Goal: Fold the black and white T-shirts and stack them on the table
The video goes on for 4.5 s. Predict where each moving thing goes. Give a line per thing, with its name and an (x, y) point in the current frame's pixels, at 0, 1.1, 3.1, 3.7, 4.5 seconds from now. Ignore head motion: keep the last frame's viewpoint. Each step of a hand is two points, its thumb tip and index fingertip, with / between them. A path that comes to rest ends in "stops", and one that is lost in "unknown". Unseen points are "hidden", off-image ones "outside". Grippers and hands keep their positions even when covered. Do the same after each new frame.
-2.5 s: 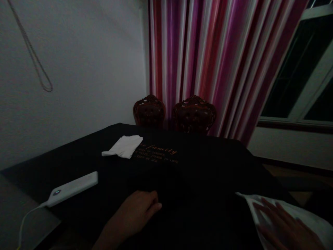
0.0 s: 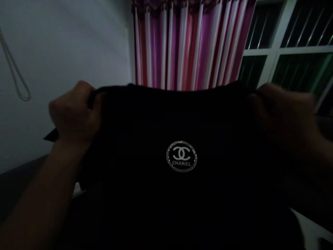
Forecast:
black Chanel logo T-shirt: (181, 174) (172, 190) (154, 185) (154, 179) (155, 183)
left hand: (104, 95)/(96, 92) (205, 214)/(199, 204) (131, 201)/(127, 210) (142, 158)/(139, 158) (148, 173)/(155, 164)
right hand: (239, 110)/(232, 118) (203, 163)/(207, 163) (149, 169)/(155, 159) (148, 168)/(154, 159) (154, 162)/(155, 158)

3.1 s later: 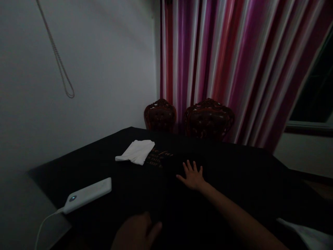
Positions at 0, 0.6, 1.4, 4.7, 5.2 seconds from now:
black Chanel logo T-shirt: (185, 201) (183, 190) (184, 196) hidden hidden
left hand: (156, 221)/(151, 231) (168, 160)/(164, 160) (176, 182)/(185, 171) (179, 188)/(175, 177) (149, 163)/(146, 162)
right hand: (176, 176)/(184, 164) (176, 176)/(182, 163) (183, 169)/(184, 162) unknown

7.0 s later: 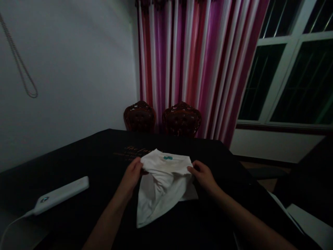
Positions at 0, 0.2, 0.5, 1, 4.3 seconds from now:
white T-shirt with small chest emblem: (165, 182) (162, 179) (167, 150) hidden (156, 183)
left hand: (144, 163)/(145, 165) (117, 144)/(116, 148) (62, 98)/(69, 91) unknown
right hand: (189, 167)/(192, 170) (206, 151)/(206, 153) (258, 93)/(253, 95) unknown

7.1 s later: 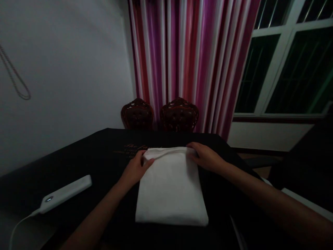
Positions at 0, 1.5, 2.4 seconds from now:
white T-shirt with small chest emblem: (171, 187) (179, 171) (257, 211)
left hand: (151, 164)/(147, 161) (165, 164)/(164, 160) (241, 233)/(231, 215)
right hand: (192, 160)/(190, 155) (208, 160)/(206, 162) unknown

